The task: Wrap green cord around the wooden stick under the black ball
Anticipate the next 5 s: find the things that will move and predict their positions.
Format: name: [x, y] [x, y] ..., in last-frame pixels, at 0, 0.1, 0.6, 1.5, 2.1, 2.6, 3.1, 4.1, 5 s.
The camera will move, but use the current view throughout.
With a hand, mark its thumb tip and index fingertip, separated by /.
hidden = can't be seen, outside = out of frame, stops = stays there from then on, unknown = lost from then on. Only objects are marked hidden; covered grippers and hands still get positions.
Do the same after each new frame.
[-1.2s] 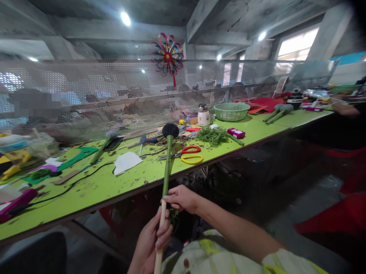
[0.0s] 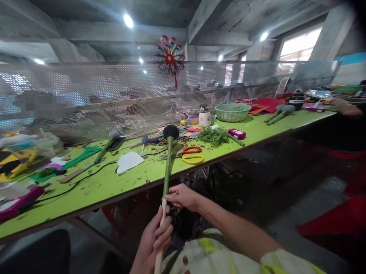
green cord: [176, 214] [175, 215] [179, 214] [179, 209] [199, 206] [187, 207] [172, 209] hidden hidden
left hand: [163, 208]/[167, 212] [163, 209]/[168, 212] [166, 209]/[170, 213] [172, 198]/[176, 208] [169, 199]/[172, 211] [168, 199]/[170, 213] [168, 199]/[169, 213] [162, 202]/[167, 211] [165, 204]/[168, 218]
right hand: [165, 198]/[166, 203] [165, 198]/[167, 203] [168, 198]/[171, 203] [172, 198]/[170, 200] [219, 210]/[225, 217] unknown

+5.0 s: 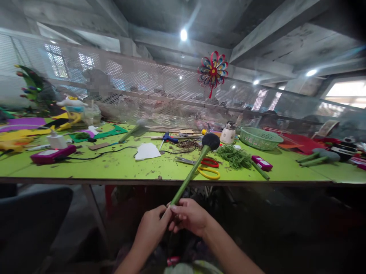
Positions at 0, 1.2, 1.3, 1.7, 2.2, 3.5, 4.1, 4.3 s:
wooden stick with black ball: [182, 191] [182, 198] [183, 198] [183, 199] [183, 195] [177, 196] stops
left hand: [172, 207]/[170, 223] [182, 217]/[180, 220] [181, 218]/[179, 222] [179, 213]/[180, 225] [179, 219]/[178, 219] [168, 220]/[174, 232] [170, 225]/[174, 236] [172, 224]/[172, 230]
right hand: [172, 208]/[167, 210] [180, 205]/[182, 212] [180, 206]/[182, 212] [182, 206]/[176, 205] [180, 203]/[177, 207] [175, 204]/[173, 207] [176, 206]/[176, 211] [173, 204]/[176, 211]

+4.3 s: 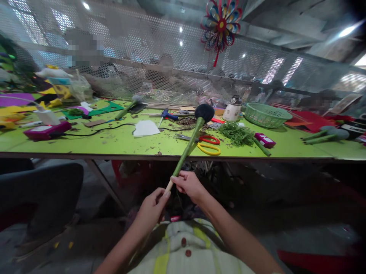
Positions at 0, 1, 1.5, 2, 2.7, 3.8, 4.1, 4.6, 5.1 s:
right hand: [171, 177]/[175, 184] [173, 178]/[174, 184] [172, 178]/[174, 183] [170, 178]/[168, 182] [172, 180]/[173, 183] [178, 181]/[177, 187] [177, 181]/[177, 184] [173, 179]/[176, 184] [173, 178]/[172, 181]

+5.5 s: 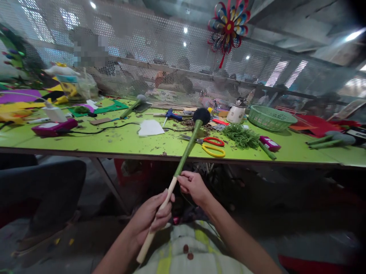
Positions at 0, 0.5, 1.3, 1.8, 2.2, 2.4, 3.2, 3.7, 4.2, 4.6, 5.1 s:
green cord: [185, 199] [184, 199] [185, 202] [185, 201] [184, 200] [185, 200] [181, 196] [178, 201] stops
right hand: [178, 178]/[177, 182] [178, 179]/[177, 182] [179, 179]/[174, 179] [181, 180]/[173, 179] [179, 178]/[177, 183] [178, 178]/[175, 183] [174, 181]/[175, 186] [174, 182]/[170, 184] [175, 182]/[171, 184] [176, 182]/[171, 184] [175, 181]/[174, 186]

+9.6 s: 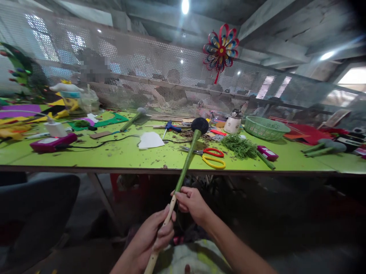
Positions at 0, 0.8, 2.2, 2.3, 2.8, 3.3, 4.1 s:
green cord: [179, 215] [182, 216] [181, 207] stops

